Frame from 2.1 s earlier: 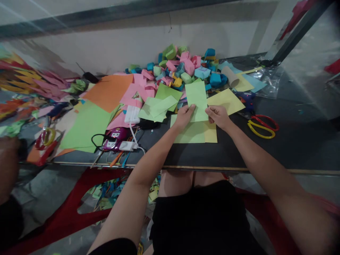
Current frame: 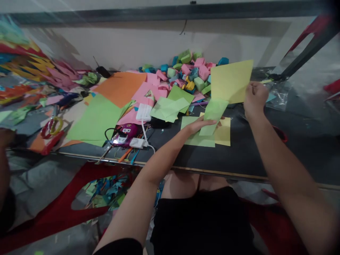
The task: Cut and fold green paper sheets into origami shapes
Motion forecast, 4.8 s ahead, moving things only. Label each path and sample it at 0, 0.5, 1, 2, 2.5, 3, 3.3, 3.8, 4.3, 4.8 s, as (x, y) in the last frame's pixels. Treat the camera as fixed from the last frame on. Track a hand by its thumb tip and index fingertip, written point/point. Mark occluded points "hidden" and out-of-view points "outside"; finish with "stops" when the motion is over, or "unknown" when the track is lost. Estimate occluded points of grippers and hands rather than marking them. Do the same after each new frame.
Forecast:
light green paper sheet: (214, 116) (209, 115) (211, 114) (215, 113) (216, 113) (208, 112) (214, 117) (210, 123) stops
pale yellow paper sheet: (231, 82) (170, 107) stops
left hand: (216, 121)/(220, 120) (208, 117)/(218, 119) unknown

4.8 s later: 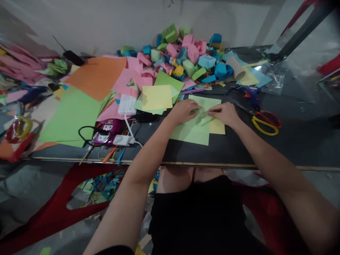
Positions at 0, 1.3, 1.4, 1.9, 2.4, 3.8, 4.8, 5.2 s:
light green paper sheet: (203, 110) (204, 111) (204, 111) (203, 110) (199, 112) (201, 114) (196, 111) (197, 109)
left hand: (198, 112)/(200, 110) (204, 123)/(205, 109) (204, 123)/(205, 109) (203, 124)/(203, 118) (210, 138)/(202, 133) (208, 134)/(203, 122) (205, 133)/(203, 121) (189, 126)/(193, 120)
right hand: (205, 112)/(206, 112) (205, 113)/(205, 113) (205, 112)/(205, 112) (206, 112)/(206, 112) (204, 111)/(209, 106) (213, 127)/(209, 116) (206, 117)/(196, 115) (208, 113)/(199, 112)

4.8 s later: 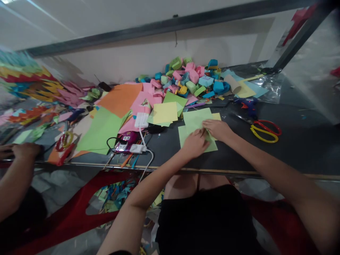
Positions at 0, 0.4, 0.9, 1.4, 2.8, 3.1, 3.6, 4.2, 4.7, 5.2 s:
left hand: (206, 141)/(205, 131) (192, 136)/(195, 131) (190, 135)/(193, 135) (193, 134)/(191, 136) (201, 132)/(203, 127) (203, 134)/(203, 127) (202, 136)/(203, 127) (199, 131)/(203, 128) (201, 133)/(203, 128) (203, 140)/(204, 131)
right hand: (207, 128)/(199, 126) (209, 124)/(201, 123) (205, 126)/(199, 123) (205, 126)/(200, 123) (205, 126)/(200, 118) (204, 126)/(200, 119) (205, 126)/(200, 119) (204, 126)/(200, 119) (205, 126)/(198, 120) (204, 126)/(198, 124)

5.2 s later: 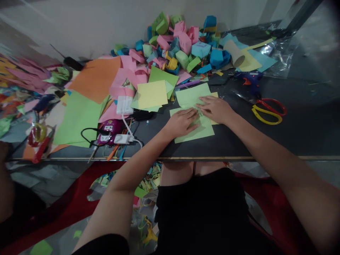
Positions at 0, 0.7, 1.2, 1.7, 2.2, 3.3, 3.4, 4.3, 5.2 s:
left hand: (198, 125)/(199, 115) (199, 131)/(199, 115) (201, 127)/(199, 115) (196, 122)/(198, 112) (197, 123)/(199, 111) (197, 122)/(201, 109) stops
right hand: (199, 109)/(193, 107) (200, 109)/(194, 106) (200, 109)/(195, 100) (200, 109)/(195, 101) (201, 109)/(195, 98) (201, 112)/(193, 102) (201, 113)/(193, 102) (206, 117)/(198, 116) (207, 117)/(199, 117)

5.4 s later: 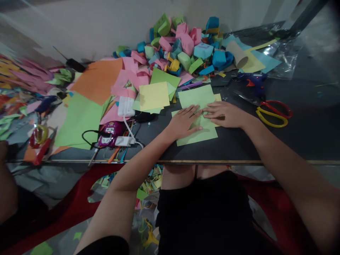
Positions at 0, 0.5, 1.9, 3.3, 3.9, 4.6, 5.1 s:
left hand: (202, 130)/(203, 109) (201, 128)/(204, 111) (201, 131)/(206, 112) (202, 130)/(206, 113) (199, 126)/(201, 116) (203, 130)/(200, 119) (206, 133)/(204, 121)
right hand: (210, 119)/(201, 119) (206, 108)/(196, 104) (205, 108)/(199, 104) (202, 109)/(196, 98) (203, 111)/(196, 104) (204, 112)/(196, 100) (203, 112)/(197, 105)

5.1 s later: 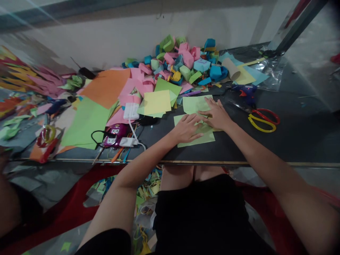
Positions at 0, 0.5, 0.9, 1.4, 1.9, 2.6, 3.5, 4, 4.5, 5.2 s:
left hand: (204, 136)/(202, 126) (202, 130)/(201, 124) (202, 124)/(203, 126) (199, 122)/(202, 124) (200, 125)/(202, 126) (195, 119)/(199, 114) (196, 119)/(200, 112) (196, 119)/(200, 112) (201, 125)/(200, 111) (199, 132)/(197, 120)
right hand: (201, 118)/(196, 111) (201, 118)/(196, 112) (199, 119)/(196, 109) (212, 106)/(229, 78) (205, 113)/(200, 112) (202, 114)/(200, 112) (200, 113)/(197, 113) (200, 113)/(197, 114) (200, 114)/(198, 116) (197, 118)/(197, 114)

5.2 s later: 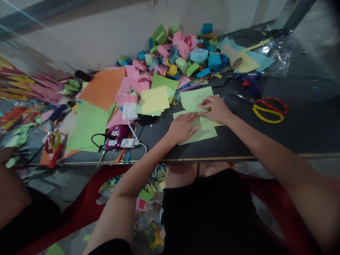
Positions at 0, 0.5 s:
left hand: (199, 128)/(197, 115) (188, 117)/(185, 110)

